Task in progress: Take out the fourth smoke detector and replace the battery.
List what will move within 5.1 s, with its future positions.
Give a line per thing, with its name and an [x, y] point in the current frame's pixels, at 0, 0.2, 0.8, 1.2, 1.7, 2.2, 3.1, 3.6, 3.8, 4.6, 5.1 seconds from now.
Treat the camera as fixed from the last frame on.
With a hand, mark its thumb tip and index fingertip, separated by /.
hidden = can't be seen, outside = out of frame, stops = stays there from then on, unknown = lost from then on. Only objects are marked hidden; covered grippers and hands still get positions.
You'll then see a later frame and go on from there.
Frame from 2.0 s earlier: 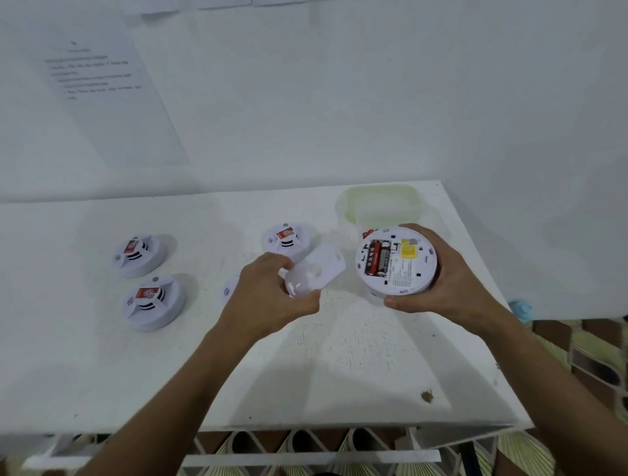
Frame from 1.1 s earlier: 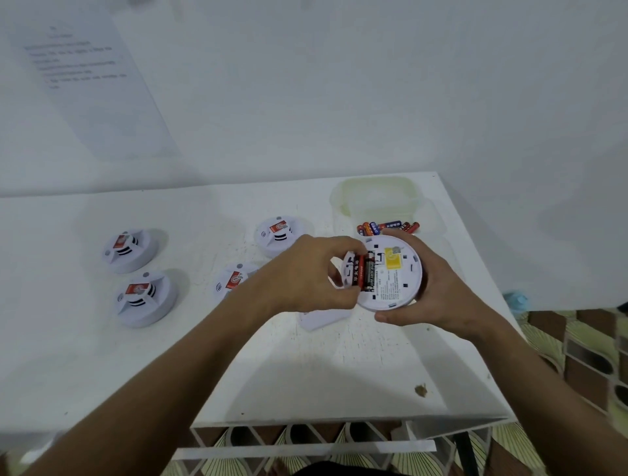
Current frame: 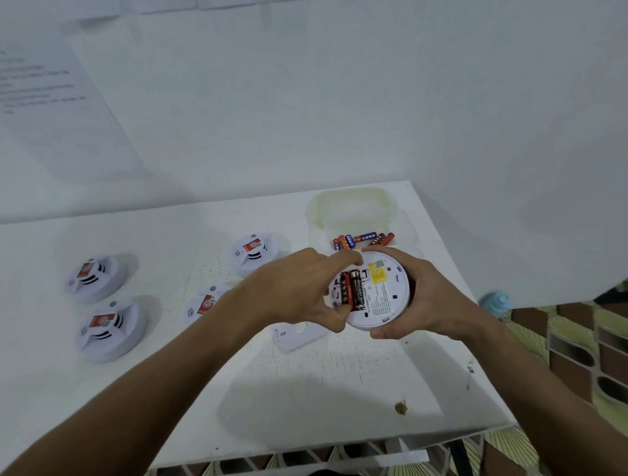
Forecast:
round white smoke detector: [371, 290] [369, 289] [394, 264] [432, 243] [437, 242] [427, 242] [423, 259] [449, 242] [454, 240] [458, 236] [458, 242]
red and black AA battery: [346, 292] [344, 290] [368, 264] [339, 210] [353, 237] hidden hidden hidden hidden hidden hidden
black AA battery: [358, 291] [356, 290] [377, 264] [420, 241] [425, 239] [412, 239] [406, 252] [373, 209] [357, 225] hidden hidden
left hand: [350, 306]/[362, 255] [349, 309]/[357, 261] [372, 277]/[371, 254] [355, 213]/[348, 220] [345, 225]/[352, 218] [405, 234]/[414, 219] [406, 264]/[400, 239] [376, 199]/[368, 193] [364, 217]/[358, 214] [387, 236]/[360, 242] [388, 240]/[364, 236]
right hand: [374, 334]/[359, 259] [371, 333]/[356, 258] [390, 308]/[383, 238] [425, 284]/[428, 220] [433, 281]/[434, 219] [418, 284]/[421, 216] [416, 302]/[414, 230] [441, 283]/[446, 216] [449, 279]/[452, 215] [452, 274]/[455, 212] [450, 279]/[455, 219]

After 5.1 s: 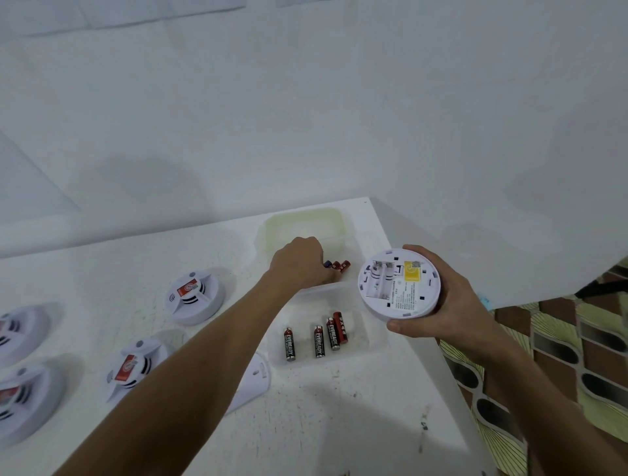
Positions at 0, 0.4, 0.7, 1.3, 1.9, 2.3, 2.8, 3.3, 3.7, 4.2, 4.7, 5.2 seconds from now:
round white smoke detector: [399, 284] [401, 285] [400, 287] [401, 301] [435, 352] [434, 359] [416, 351] [408, 353] [411, 355] [433, 350] [434, 354] [379, 347]
red AA battery: [341, 327] [341, 327] [341, 327] [341, 327] [341, 327] [345, 306] [396, 341] [390, 353] [394, 354] [417, 345] [418, 348] [359, 344]
black Eveready AA battery: [333, 334] [333, 334] [333, 334] [333, 334] [333, 334] [333, 334] [333, 334] [333, 334] [333, 334] [333, 334] [342, 321] [339, 336]
left hand: [339, 271]/[310, 270] [338, 265]/[317, 276] [317, 275]/[323, 258] [318, 272]/[314, 262] [352, 325]/[336, 315] [351, 313]/[349, 300] [403, 332]/[397, 312] [384, 404]/[392, 327] [390, 403]/[391, 327] [338, 318]/[336, 298] [349, 318]/[348, 300] [351, 340]/[347, 330]
right hand: [390, 329]/[397, 256] [394, 330]/[399, 255] [392, 333]/[397, 259] [396, 352]/[399, 268] [430, 413]/[431, 316] [428, 421]/[430, 322] [407, 411]/[408, 315] [403, 405]/[397, 315] [412, 410]/[399, 313] [432, 415]/[424, 313] [429, 413]/[428, 322] [377, 405]/[366, 309]

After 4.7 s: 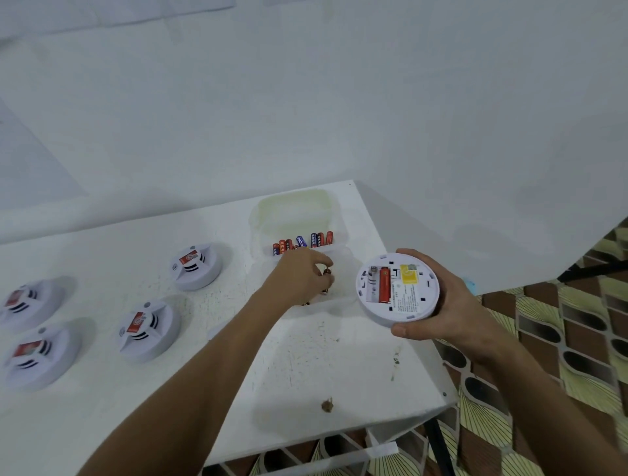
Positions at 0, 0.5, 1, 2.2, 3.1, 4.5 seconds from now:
round white smoke detector: [397, 289] [351, 282] [308, 290] [295, 306] [205, 310] [194, 305]
white plastic mounting plate: hidden hidden hidden [236, 333] [196, 303] [192, 299]
red AA battery: [385, 285] [335, 280] [294, 289] [281, 308] hidden hidden
black Eveready AA battery: [326, 278] [314, 268] [275, 292] [266, 314] hidden hidden
left hand: [332, 275]/[331, 262] [327, 273]/[323, 264] [288, 303]/[269, 283] [240, 357]/[219, 338] [195, 334]/[191, 282] [173, 341]/[185, 270]
right hand: [393, 335]/[393, 265] [349, 327]/[341, 254] [311, 339]/[297, 262] [304, 362]/[285, 279] [207, 361]/[192, 277] [202, 355]/[184, 273]

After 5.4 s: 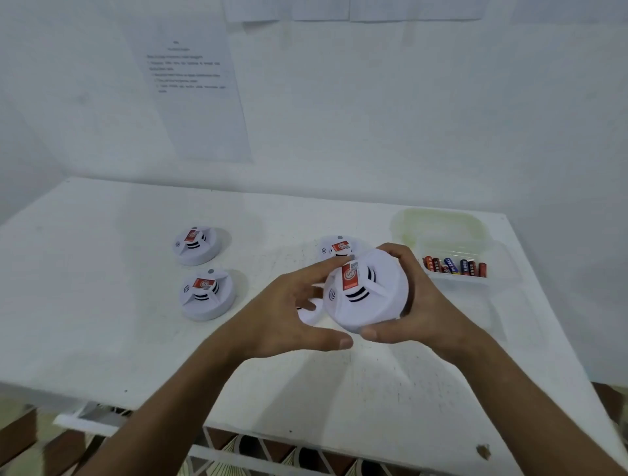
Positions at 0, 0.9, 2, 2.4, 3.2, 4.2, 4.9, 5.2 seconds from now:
round white smoke detector: [366, 291] [288, 294] [269, 283] [268, 280] [263, 278] [264, 280] [261, 271] [264, 249]
left hand: [353, 336]/[352, 257] [260, 330]/[278, 264] [233, 318]/[248, 243] [232, 314]/[247, 246] [228, 311]/[243, 242] [228, 313]/[244, 247] [230, 298]/[243, 241] [240, 270]/[245, 219]
right hand: [362, 339]/[365, 257] [271, 341]/[291, 255] [245, 327]/[266, 247] [243, 322]/[267, 243] [243, 316]/[261, 242] [238, 323]/[262, 246] [238, 305]/[257, 239] [254, 278]/[267, 223]

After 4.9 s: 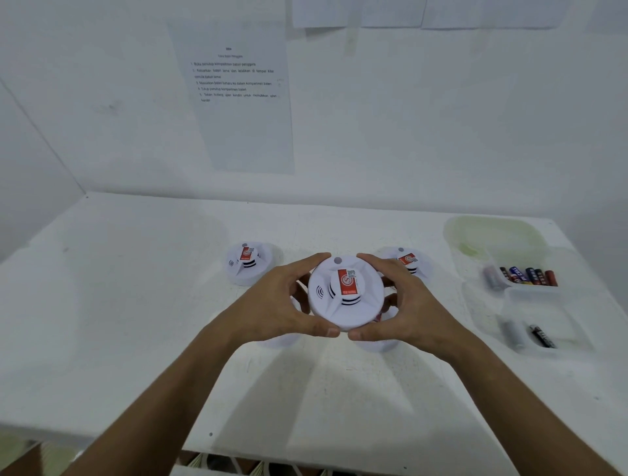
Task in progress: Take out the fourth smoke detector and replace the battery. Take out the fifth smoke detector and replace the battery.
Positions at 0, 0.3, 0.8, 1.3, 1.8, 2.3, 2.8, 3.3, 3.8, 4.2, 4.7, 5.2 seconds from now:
round white smoke detector: [346, 292] [337, 267] [329, 261] [329, 265] [319, 263] stops
round white smoke detector: [407, 262] [407, 262] [407, 262] [407, 262] [407, 262] [409, 266] [473, 265] [529, 269] [540, 277] [536, 281] [542, 286] [549, 293]
white plastic mounting plate: hidden hidden hidden hidden hidden hidden hidden [518, 264] [538, 270] [534, 276] [540, 282] [555, 289]
left hand: [339, 327]/[346, 263] [332, 293]/[337, 238] [326, 284]/[325, 249] [313, 286]/[313, 264] [399, 270]/[394, 241] [399, 289]/[393, 267] [450, 274]/[449, 222] [512, 309]/[508, 244] [527, 301]/[524, 248] [520, 300]/[507, 253] [543, 309]/[514, 255] [559, 325]/[515, 281]
right hand: [347, 334]/[354, 260] [340, 300]/[348, 240] [331, 290]/[339, 248] [329, 288]/[340, 263] [417, 286]/[424, 266] [407, 298]/[415, 271] [469, 300]/[467, 239] [518, 320]/[512, 241] [524, 328]/[518, 246] [519, 325]/[522, 252] [526, 329]/[525, 257] [535, 339]/[529, 261]

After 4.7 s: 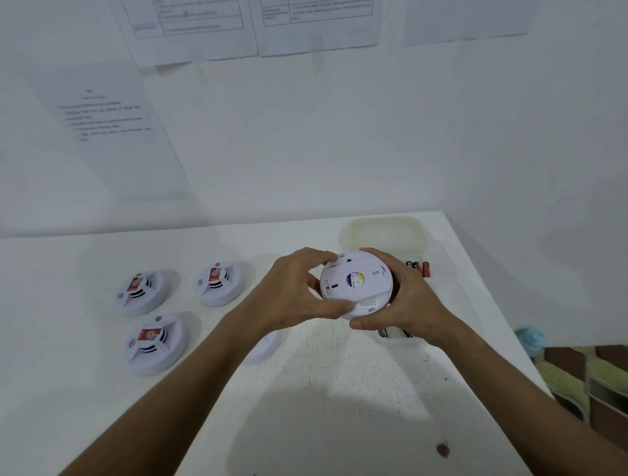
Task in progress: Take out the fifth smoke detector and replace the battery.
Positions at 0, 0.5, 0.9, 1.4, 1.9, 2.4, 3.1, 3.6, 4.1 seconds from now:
round white smoke detector: [357, 284] [358, 290] [360, 294] [358, 293] [355, 294] [376, 287] [399, 305] [394, 301] [412, 301]
white plastic mounting plate: [355, 280] [356, 286] [356, 287] [355, 288] [352, 290] [321, 272] [334, 345] stops
blue and yellow AA battery: hidden hidden hidden hidden hidden [352, 289] [378, 308] [371, 303] [393, 302]
left hand: [353, 305]/[340, 257] [356, 319]/[340, 281] [358, 320]/[342, 282] [356, 320]/[340, 283] [348, 319]/[335, 280] [327, 301]/[311, 282] [332, 367]/[316, 350] [375, 308]/[373, 284] [399, 323]/[397, 283]
right hand: [353, 325]/[355, 257] [357, 334]/[354, 261] [363, 338]/[355, 267] [362, 335]/[352, 266] [358, 335]/[350, 270] [379, 333]/[369, 265] [407, 354]/[389, 280] [395, 352]/[390, 275] [411, 347]/[411, 272]

